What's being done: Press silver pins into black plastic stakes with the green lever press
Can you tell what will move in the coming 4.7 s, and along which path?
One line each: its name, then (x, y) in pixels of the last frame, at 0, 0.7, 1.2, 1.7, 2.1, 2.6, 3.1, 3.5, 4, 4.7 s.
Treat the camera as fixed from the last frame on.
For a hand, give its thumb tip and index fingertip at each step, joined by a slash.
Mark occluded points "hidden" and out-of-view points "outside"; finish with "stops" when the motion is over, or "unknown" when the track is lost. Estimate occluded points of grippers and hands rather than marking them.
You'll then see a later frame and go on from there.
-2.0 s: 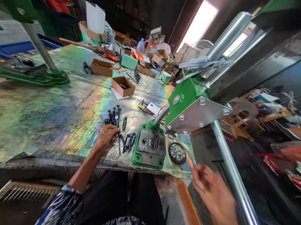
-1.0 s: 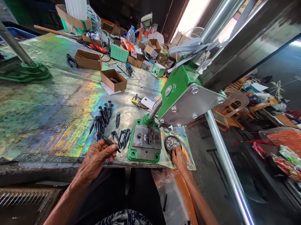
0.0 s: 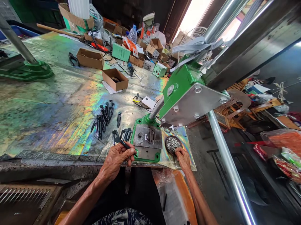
black plastic stake: (126, 146) (138, 147) (141, 148) (141, 147) (138, 145) (138, 144) (140, 142) (142, 135) (147, 131) (146, 130)
left hand: (136, 149)/(133, 149) (147, 148)/(144, 150) (149, 147)/(146, 150) (150, 147)/(146, 149) (150, 148)/(146, 150) (148, 147)/(145, 148) (150, 144)/(147, 146) (149, 137)/(147, 138) (150, 134)/(149, 134) (150, 133)/(149, 133)
right hand: (174, 148)/(176, 153) (161, 155)/(161, 159) (155, 158)/(156, 163) (155, 159)/(156, 164) (151, 156)/(152, 161) (151, 153)/(152, 157) (150, 149)/(151, 153) (151, 145)/(149, 144) (170, 154)/(168, 151) (169, 156)/(167, 154)

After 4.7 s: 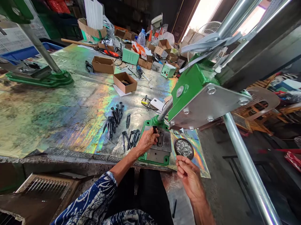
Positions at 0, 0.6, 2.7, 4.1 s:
black plastic stake: (155, 132) (157, 132) (166, 132) (166, 133)
steel press lever with red grip: (249, 167) (249, 167) (218, 157) (214, 154)
right hand: (179, 160)/(177, 158) (178, 163)/(176, 160) (195, 173)/(197, 170) (190, 164)/(194, 164)

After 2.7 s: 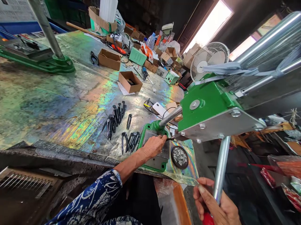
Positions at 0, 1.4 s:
right hand: (199, 185)/(198, 181) (194, 175)/(195, 175)

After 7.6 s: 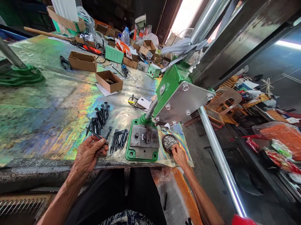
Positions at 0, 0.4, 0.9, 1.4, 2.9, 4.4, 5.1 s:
black plastic stake: (97, 136) (111, 139) (129, 143) (133, 146) (138, 134) (146, 129) (152, 130)
steel press lever with red grip: (220, 161) (220, 161) (220, 161) (220, 161) (220, 161) (220, 161) (199, 149)
left hand: (108, 140)/(102, 140) (120, 144)/(117, 144) (137, 145)/(134, 146) (139, 147)/(139, 149) (145, 138)/(145, 140) (147, 134)/(147, 135) (149, 135)/(150, 133)
right hand: (172, 147)/(172, 148) (172, 147)/(173, 149) (158, 152)/(158, 155) (143, 156)/(144, 161) (146, 145)/(145, 145) (214, 165)/(206, 156) unknown

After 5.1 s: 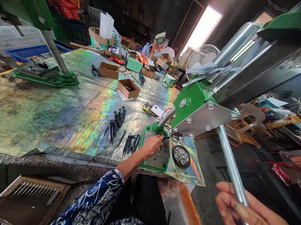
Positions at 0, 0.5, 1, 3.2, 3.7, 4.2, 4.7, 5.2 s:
black plastic stake: (121, 138) (121, 138) (121, 138) (121, 138) (123, 135) (121, 136) (121, 145) (129, 147)
steel press lever with red grip: (221, 166) (209, 159) (204, 154) hidden hidden (245, 181) stops
left hand: (161, 143)/(163, 141) (160, 145)/(162, 142) (161, 144)/(163, 143) (130, 147)/(129, 144) (123, 143)/(123, 139) (119, 144)/(121, 141) (124, 150)/(120, 147) (133, 154)/(131, 149)

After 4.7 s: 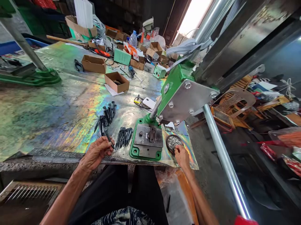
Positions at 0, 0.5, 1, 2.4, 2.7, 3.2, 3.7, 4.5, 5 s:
black plastic stake: (109, 139) (116, 140) (124, 143) (139, 151) (138, 148) (139, 139) (146, 129) (150, 127) (154, 128)
left hand: (113, 143)/(110, 141) (121, 147)/(121, 142) (129, 148)/(128, 146) (144, 152)/(145, 150) (145, 153)/(145, 151) (148, 144)/(148, 144) (149, 133)/(150, 133) (150, 132)/(152, 133) (151, 135)/(154, 132)
right hand: (175, 149)/(174, 148) (175, 149)/(174, 149) (176, 149)/(175, 150) (150, 162)/(151, 167) (149, 161)/(152, 166) (149, 150)/(151, 154) (157, 147)/(156, 144) (213, 162)/(207, 159) unknown

